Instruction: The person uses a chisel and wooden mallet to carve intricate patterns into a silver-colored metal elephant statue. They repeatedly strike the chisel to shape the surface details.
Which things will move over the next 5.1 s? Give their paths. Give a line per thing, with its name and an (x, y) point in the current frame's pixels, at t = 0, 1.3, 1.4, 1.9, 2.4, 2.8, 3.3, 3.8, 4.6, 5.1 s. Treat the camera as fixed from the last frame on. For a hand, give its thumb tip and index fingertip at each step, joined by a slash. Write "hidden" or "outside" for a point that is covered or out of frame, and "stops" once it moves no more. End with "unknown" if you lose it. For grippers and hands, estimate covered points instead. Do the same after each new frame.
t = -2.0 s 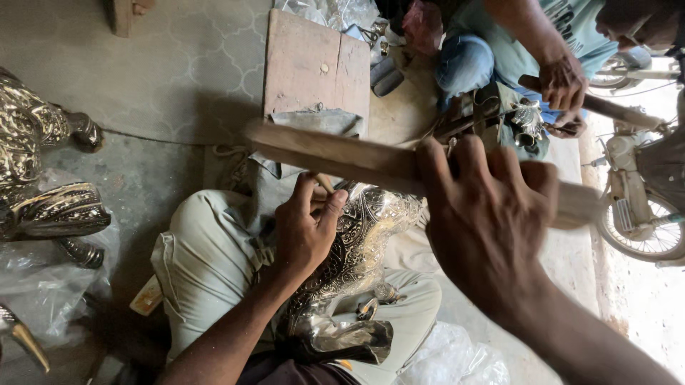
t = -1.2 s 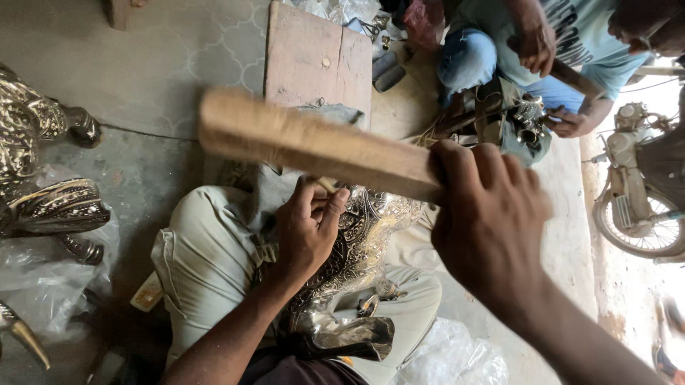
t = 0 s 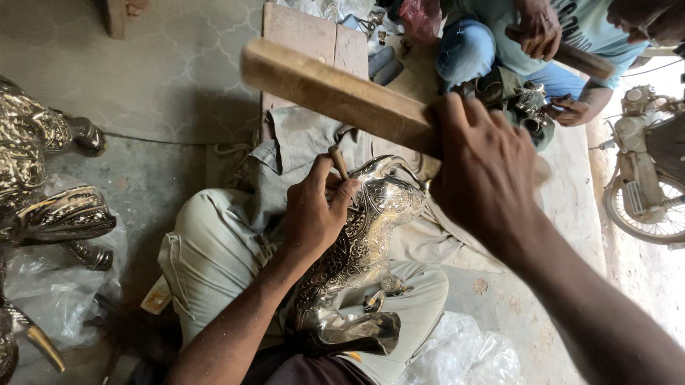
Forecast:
wooden mallet stick: (385, 113) (391, 125) (444, 153) (404, 141) (423, 154) (438, 149) (423, 82) (412, 120) (413, 102) (443, 166)
small metal chisel: (340, 166) (343, 165) (344, 167) (324, 180) (329, 182) (354, 167) stops
left hand: (358, 179)/(342, 172) (356, 177)/(344, 166) (355, 180)/(347, 163) (342, 185)/(329, 186) (345, 186)/(331, 186) (366, 181)/(356, 166) (376, 185)/(362, 164) (371, 185)/(355, 169) (370, 188)/(355, 177) (370, 188)/(359, 173)
right hand: (463, 166)/(453, 111) (460, 164)/(456, 136) (461, 164)/(456, 133) (437, 130)/(432, 122) (403, 152)/(411, 136) (482, 169)/(478, 154) (462, 164)/(465, 146) (454, 161)/(455, 152) (454, 164)/(459, 161) (472, 178)/(471, 169)

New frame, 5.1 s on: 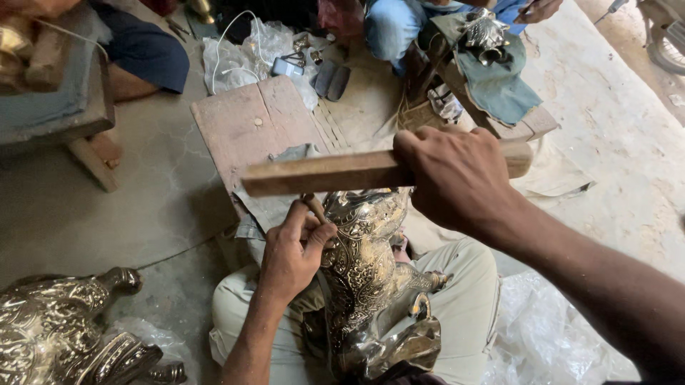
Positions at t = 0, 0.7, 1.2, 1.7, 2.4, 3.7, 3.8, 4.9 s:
wooden mallet stick: (385, 169) (471, 201) (469, 274) (430, 278) (502, 248) (397, 200) (414, 163) (389, 199)
small metal chisel: (317, 210) (353, 213) (370, 241) (362, 245) (303, 186) (353, 218) (354, 211) (346, 222)
left hand: (335, 223)/(322, 212) (348, 230)/(354, 214) (347, 236)/(374, 238) (342, 239)/(369, 237) (319, 200)/(311, 191) (367, 234)/(354, 209) (365, 233)/(353, 202) (360, 234)/(347, 206)
right hand: (420, 164)/(413, 157) (453, 266)/(473, 256) (461, 283)/(477, 278) (448, 283)/(460, 277) (466, 279)/(476, 277) (456, 223)/(462, 205) (462, 217)/(460, 202) (460, 219)/(461, 208)

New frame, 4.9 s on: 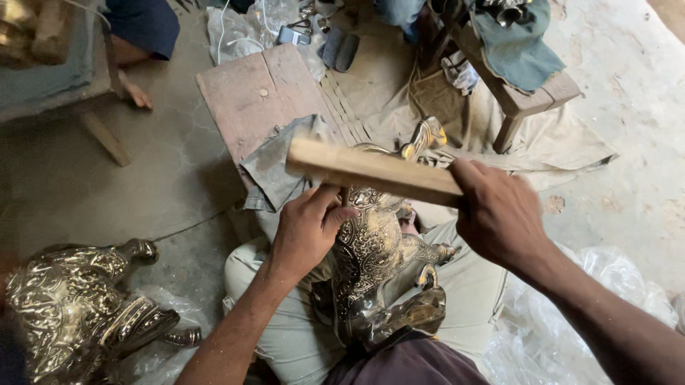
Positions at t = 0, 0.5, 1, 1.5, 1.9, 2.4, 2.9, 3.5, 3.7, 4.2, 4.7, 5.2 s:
wooden mallet stick: (391, 174) (407, 148) (404, 179) (398, 186) (393, 193) (407, 181) (440, 167) (448, 199) (422, 210) (494, 221) (502, 218) (498, 197)
small metal chisel: (345, 198) (352, 194) (352, 200) (349, 203) (351, 210) (345, 208) (349, 208) (357, 215) (357, 217) (363, 220) (316, 188) (377, 191)
left hand: (358, 210)/(345, 181) (359, 212)/(351, 186) (358, 212)/(354, 191) (357, 213)/(355, 193) (356, 216)/(357, 193) (354, 222)/(351, 199) (349, 221)/(352, 200) (348, 227)/(352, 211) (343, 227)/(354, 211) (343, 225)/(356, 213) (324, 203)/(316, 188) (369, 205)/(378, 180)
right hand: (463, 195)/(465, 183) (450, 203)/(459, 185) (465, 226)/(471, 202) (469, 221)/(470, 200) (465, 223)/(463, 201) (454, 234)/(465, 217) (456, 238)/(462, 219) (444, 242)/(453, 225) (447, 243)/(459, 232) (468, 245)/(472, 240) (458, 260)/(476, 258) (472, 256)/(492, 254)

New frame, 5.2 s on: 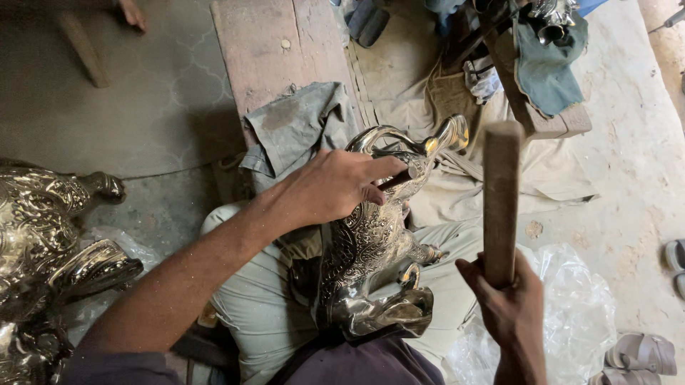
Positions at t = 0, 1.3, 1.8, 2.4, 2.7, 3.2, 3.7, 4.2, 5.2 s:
wooden mallet stick: (501, 214) (480, 227) (543, 246) (549, 238) (454, 217) (526, 229) (543, 234) (494, 223) (450, 219)
small metal chisel: (394, 181) (397, 204) (395, 204) (390, 200) (389, 201) (388, 203) (386, 201) (381, 198) (378, 198)
left hand: (381, 193)/(399, 169) (377, 197)/(408, 197) (375, 196)/(401, 199) (370, 191)/(402, 185) (369, 196)/(408, 192) (374, 196)/(399, 193) (362, 187)/(389, 188) (358, 185)/(388, 186) (351, 197)/(379, 188)
right hand: (462, 265)/(480, 267) (447, 253)/(457, 257) (443, 255)/(456, 262) (445, 251)/(458, 253) (443, 248)/(462, 249) (441, 244)/(454, 248) (439, 251)/(450, 261) (456, 256)/(471, 256) (445, 253)/(459, 254)

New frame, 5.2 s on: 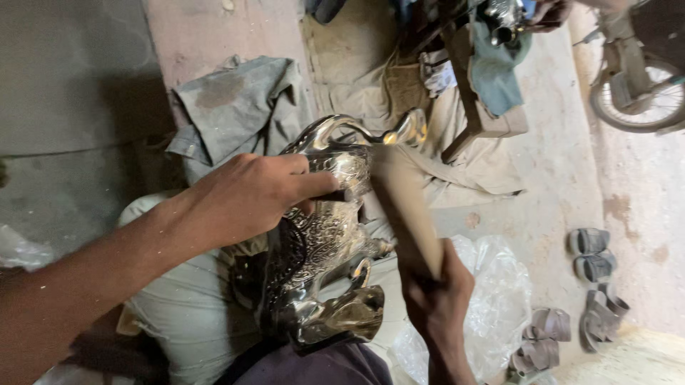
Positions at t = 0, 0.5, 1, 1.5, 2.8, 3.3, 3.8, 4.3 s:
wooden mallet stick: (409, 219) (401, 199) (483, 134) (357, 136) (351, 141) (350, 144) (362, 119) (296, 109)
small metal chisel: (335, 196) (320, 173) (291, 168) (303, 170) (304, 176) (304, 176) (281, 178) (278, 170)
left hand: (305, 193)/(337, 185) (312, 194)/(315, 173) (306, 194)/(298, 164) (312, 196)/(304, 168) (312, 203)/(301, 177) (313, 204)/(304, 173) (298, 197)/(282, 185) (298, 189)/(279, 174)
right hand: (402, 255)/(416, 256) (408, 251)/(436, 251) (418, 233)/(439, 210) (422, 161)/(428, 133) (436, 170)/(439, 154) (433, 175)/(433, 164) (453, 180)/(451, 152) (410, 140)/(409, 131)

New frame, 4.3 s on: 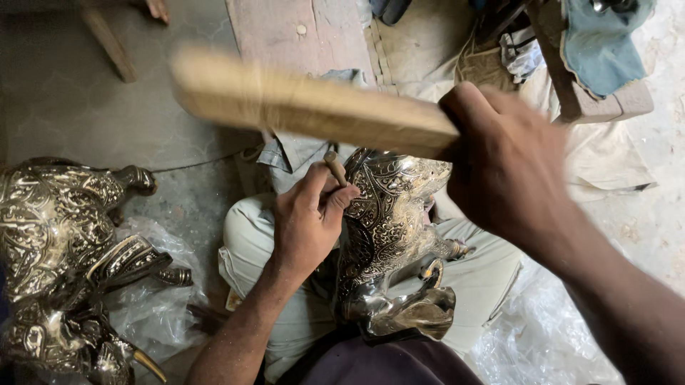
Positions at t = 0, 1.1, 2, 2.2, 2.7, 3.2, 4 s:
wooden mallet stick: (348, 115) (409, 150) (404, 161) (329, 146) (477, 168) (540, 268) (515, 202)
small metal chisel: (337, 171) (339, 180) (345, 189) (344, 188) (253, 202) (285, 212) (413, 185)
left hand: (355, 187)/(339, 174) (356, 191)/(344, 175) (358, 196)/(349, 187) (357, 194)/(346, 184) (285, 207)/(268, 196) (307, 219)/(290, 203) (400, 203)/(417, 172)
right hand: (464, 131)/(461, 122) (460, 154)/(459, 139) (445, 153)/(445, 134) (441, 163)/(440, 146) (481, 224)/(502, 204) (508, 285)/(510, 288) (522, 221)/(541, 194)

